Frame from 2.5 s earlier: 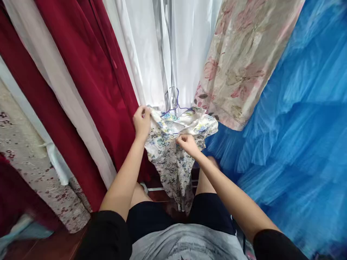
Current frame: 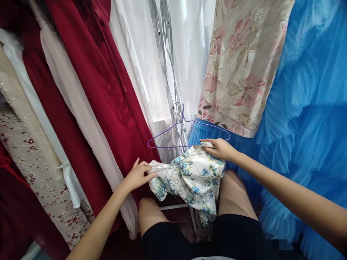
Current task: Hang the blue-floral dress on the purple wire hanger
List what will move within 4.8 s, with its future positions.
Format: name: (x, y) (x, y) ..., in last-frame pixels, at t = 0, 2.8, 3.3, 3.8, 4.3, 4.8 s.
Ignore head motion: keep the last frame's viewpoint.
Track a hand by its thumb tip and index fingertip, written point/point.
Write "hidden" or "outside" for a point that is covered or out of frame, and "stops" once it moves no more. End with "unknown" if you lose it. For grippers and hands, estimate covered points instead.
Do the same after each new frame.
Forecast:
white dress with blue flowers: (194, 179) hidden hidden (181, 173) (179, 171) (181, 165)
right hand: (204, 148)/(201, 145) (240, 200)/(207, 178) (218, 189)/(203, 186) (199, 180)/(198, 178) (188, 176)/(191, 180) (186, 169)/(193, 176)

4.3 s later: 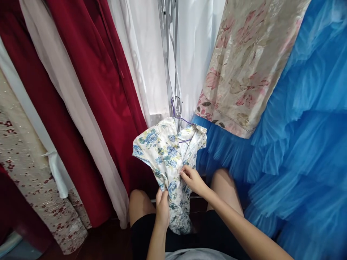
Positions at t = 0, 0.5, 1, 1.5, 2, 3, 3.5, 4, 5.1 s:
white dress with blue flowers: (172, 166) (175, 161) (179, 166) (172, 165) (185, 174) (203, 170) (189, 169) (177, 159) (146, 186)
purple wire hanger: (179, 124) (179, 124) (179, 124) (179, 124) (179, 124) (179, 124) (179, 124) (175, 121) (136, 140)
left hand: (166, 188)/(165, 181) (185, 179)/(185, 182) (175, 157)/(174, 148) (143, 122)/(147, 122) (160, 156)/(161, 156) (186, 167)/(182, 173) (161, 165)/(154, 169) (145, 128)/(147, 126) (147, 125)/(153, 139)
right hand: (181, 172)/(184, 176) (180, 165)/(186, 173) (178, 128)/(179, 132) (172, 151)/(177, 153) (187, 171)/(191, 172) (212, 129)/(214, 132) (197, 130)/(195, 129) (199, 129)/(196, 132) (188, 158)/(181, 152)

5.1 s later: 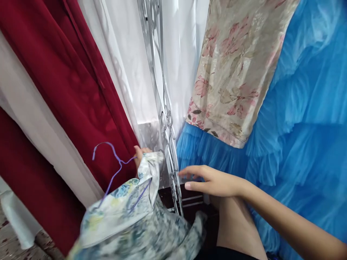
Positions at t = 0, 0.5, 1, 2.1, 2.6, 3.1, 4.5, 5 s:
white dress with blue flowers: (138, 224) (177, 225) (185, 191) (180, 193) (187, 183) (184, 185) (203, 188) (220, 206)
purple wire hanger: (122, 173) (193, 161) (184, 134) (186, 147) stops
left hand: (137, 144)/(144, 159) (195, 143)/(202, 146) (160, 195)/(154, 184) (157, 207)/(153, 203) (202, 211)/(202, 213) (196, 221)/(201, 216) (171, 189)/(174, 187) (200, 204)/(200, 182)
right hand: (188, 188)/(177, 177) (223, 156)/(219, 161) (224, 130)/(221, 135) (203, 204)/(204, 213) (203, 211)/(204, 220) (190, 142)/(188, 145) (221, 185)/(221, 188) unknown

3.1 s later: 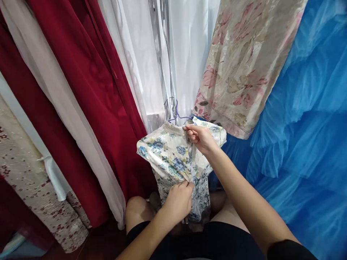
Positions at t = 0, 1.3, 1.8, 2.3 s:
white dress with blue flowers: (180, 165) (199, 172) (209, 184) (206, 218)
left hand: (189, 197)/(194, 195) (168, 168)/(172, 168) (191, 179)/(195, 164) (164, 200)/(162, 204)
right hand: (187, 126)/(186, 130) (218, 172)/(218, 175) unknown

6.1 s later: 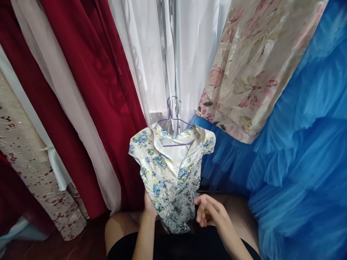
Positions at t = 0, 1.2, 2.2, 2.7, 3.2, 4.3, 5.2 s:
white dress with blue flowers: (172, 177) (179, 163) (169, 167) (176, 174) (178, 205) (187, 169) (170, 165)
purple wire hanger: (172, 126) (172, 126) (172, 126) (172, 126) (172, 126) (172, 126) (166, 123)
left hand: (151, 179)/(162, 177) (183, 193)/(185, 196) (157, 128)/(158, 130) (144, 164)/(144, 167) (183, 177)/(186, 178) (168, 156)/(161, 163) (142, 127)/(140, 126)
right hand: (200, 195)/(195, 204) (179, 170)/(175, 182) (174, 148)/(173, 158) (184, 171)/(179, 176) (189, 182)/(175, 180) (190, 125)/(193, 128) (202, 132)/(202, 137)

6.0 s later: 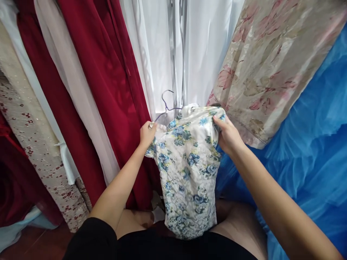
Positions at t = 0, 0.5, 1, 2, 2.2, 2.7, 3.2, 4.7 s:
white dress with blue flowers: (187, 170) hidden hidden (180, 167) (181, 172) (189, 162) stops
purple wire hanger: (173, 110) hidden hidden (185, 127) stops
right hand: (211, 117)/(207, 111) (188, 144)/(185, 139) unknown

